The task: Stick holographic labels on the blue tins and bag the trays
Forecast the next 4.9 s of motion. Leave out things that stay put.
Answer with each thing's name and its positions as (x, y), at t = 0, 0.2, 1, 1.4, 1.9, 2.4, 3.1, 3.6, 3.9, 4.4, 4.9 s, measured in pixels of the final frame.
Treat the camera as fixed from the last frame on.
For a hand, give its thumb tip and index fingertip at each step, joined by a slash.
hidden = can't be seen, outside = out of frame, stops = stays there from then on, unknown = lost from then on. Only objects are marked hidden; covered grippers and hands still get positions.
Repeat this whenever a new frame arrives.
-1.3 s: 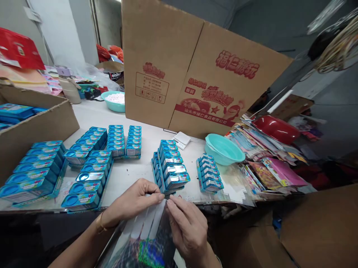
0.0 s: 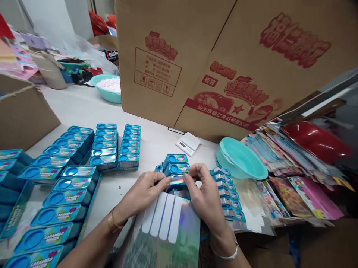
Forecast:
holographic label sheet: (165, 231) (165, 227) outside outside outside outside outside outside outside (137, 260) (145, 212)
holographic label strip: (177, 179) (176, 181) (181, 187) hidden hidden hidden hidden hidden hidden hidden hidden
holographic label strip: hidden hidden hidden hidden hidden hidden hidden hidden outside (177, 188) (172, 166)
left hand: (172, 178)/(160, 191) (171, 177)/(160, 191) (165, 198)/(157, 213) outside outside outside outside outside (157, 247)/(156, 227) (173, 187)/(162, 204) (170, 164)/(157, 173)
right hand: (185, 173)/(188, 174) (184, 173)/(184, 174) (200, 184)/(192, 174) outside outside outside outside outside outside (185, 179)/(186, 186) (181, 160)/(181, 166)

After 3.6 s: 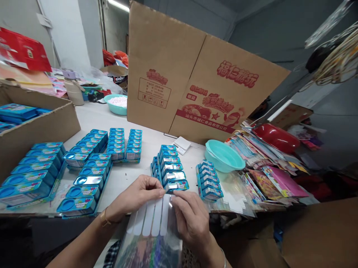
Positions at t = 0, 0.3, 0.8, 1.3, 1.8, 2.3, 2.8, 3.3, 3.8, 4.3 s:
holographic label sheet: (152, 234) (139, 220) (144, 185) (147, 173) (150, 178) (145, 197) (139, 230) (145, 245) (150, 220) (157, 204)
holographic label strip: hidden (173, 194) (166, 153) (165, 148) (166, 150) (169, 148) hidden hidden hidden hidden
holographic label strip: hidden hidden hidden hidden hidden hidden hidden hidden (178, 201) (169, 161)
left hand: (168, 192)/(161, 199) (154, 186)/(154, 180) (164, 153)/(157, 165) (163, 148)/(155, 154) (164, 150)/(159, 159) (153, 154)/(152, 166) (149, 183)/(148, 184) (157, 202)/(144, 214) (150, 184)/(148, 189) (166, 167)/(161, 176)
right hand: (179, 205)/(171, 201) (187, 179)/(186, 187) (170, 149)/(172, 154) (171, 146)/(171, 149) (171, 149)/(171, 150) (177, 157)/(174, 154) (166, 199)/(161, 196) (181, 217)/(167, 209) (185, 193)/(181, 199) (175, 152)/(176, 156)

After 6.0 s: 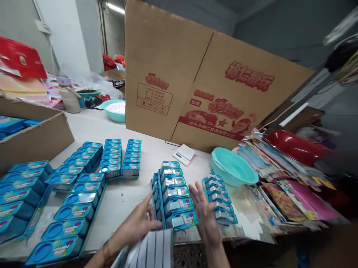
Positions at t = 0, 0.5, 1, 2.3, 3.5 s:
holographic label sheet: (150, 250) outside outside (175, 251) outside
tray of blue tins: (176, 195) (200, 205) (205, 201) (205, 217) (205, 217)
left hand: (160, 221)/(157, 190) (208, 247)/(207, 223) (206, 232)/(199, 211) outside/(123, 226) unknown
right hand: (211, 197)/(196, 182) (216, 223)/(214, 205) (219, 215)/(216, 204) (222, 252)/(221, 228) outside

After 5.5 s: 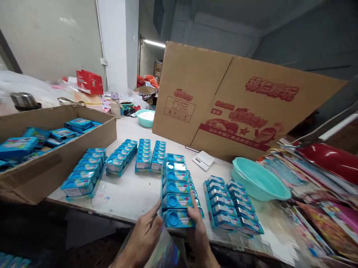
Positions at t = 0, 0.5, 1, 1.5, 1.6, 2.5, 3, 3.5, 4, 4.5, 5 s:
holographic label sheet: (165, 252) (185, 253) (190, 263) (191, 264) (194, 264) (189, 255) (187, 251) (186, 249) (184, 246) (171, 237) (181, 224)
tray of blue tins: (177, 192) (195, 184) stops
holographic label strip: hidden hidden hidden hidden hidden hidden hidden hidden hidden (197, 208) (197, 198)
left hand: (163, 215)/(169, 201) (181, 217)/(180, 213) (184, 227)/(183, 205) (189, 235)/(188, 220) (187, 228)/(187, 226) (192, 216)/(197, 217) (189, 211)/(192, 201) (187, 210)/(187, 195) (186, 208)/(189, 200) (192, 213)/(194, 210) (193, 194)/(187, 206)
right hand: (188, 206)/(184, 188) (230, 209)/(223, 197) (210, 248)/(205, 254) (209, 249)/(200, 237) (209, 248)/(198, 238) (198, 230)/(194, 224) (197, 229)/(191, 224) (196, 231)/(191, 220) (199, 226)/(194, 231) (210, 203)/(206, 207) (206, 196)/(207, 202)

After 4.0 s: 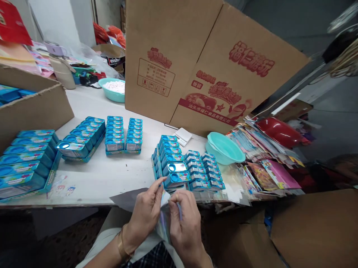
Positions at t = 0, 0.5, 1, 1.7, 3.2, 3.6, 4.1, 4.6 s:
holographic label sheet: (161, 222) (147, 218) (158, 203) (153, 224) (150, 213) (153, 191) (154, 185) (148, 202)
holographic label strip: hidden (174, 185) (175, 176) (176, 180) stops
holographic label strip: hidden hidden hidden hidden (178, 183) (174, 169) stops
left hand: (163, 187)/(166, 177) (169, 192)/(172, 186) (170, 172)/(164, 184) (160, 178)/(162, 191) (151, 175)/(164, 181) (170, 168)/(165, 180) (169, 163)/(161, 173) (164, 170)/(159, 181)
right hand: (175, 202)/(171, 207) (186, 179)/(183, 182) (183, 172)/(184, 177) (189, 181)/(193, 171) (188, 173)/(185, 177) (182, 162)/(181, 165) (183, 161)/(182, 165) (189, 166)/(189, 158)

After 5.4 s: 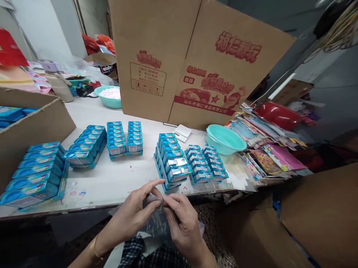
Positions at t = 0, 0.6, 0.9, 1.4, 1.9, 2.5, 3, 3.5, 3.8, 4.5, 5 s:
holographic label sheet: (157, 222) (157, 214) (157, 200) (150, 186) (158, 177) (155, 201) (156, 214) (156, 214) (143, 199) (149, 169) (151, 180)
holographic label strip: hidden hidden (167, 187) (169, 156) stops
holographic label strip: hidden hidden hidden hidden hidden hidden hidden hidden (164, 180) (166, 145) (168, 147)
left hand: (161, 198)/(166, 180) (160, 179)/(157, 162) (153, 172)/(156, 164) (164, 156)/(161, 170) (166, 151)/(163, 161) (162, 159)/(161, 171) (159, 171)/(160, 173) (159, 170)/(160, 168) (148, 159)/(152, 164) (163, 144)/(159, 155) (164, 147)/(160, 159)
right hand: (169, 209)/(163, 196) (167, 196)/(161, 193) (175, 180)/(172, 188) (176, 151)/(175, 156) (176, 147)/(175, 145) (182, 149)/(178, 145) (167, 203)/(162, 191) (167, 201)/(161, 199) (175, 172)/(175, 179) (172, 141)/(172, 145) (175, 143)/(172, 141)

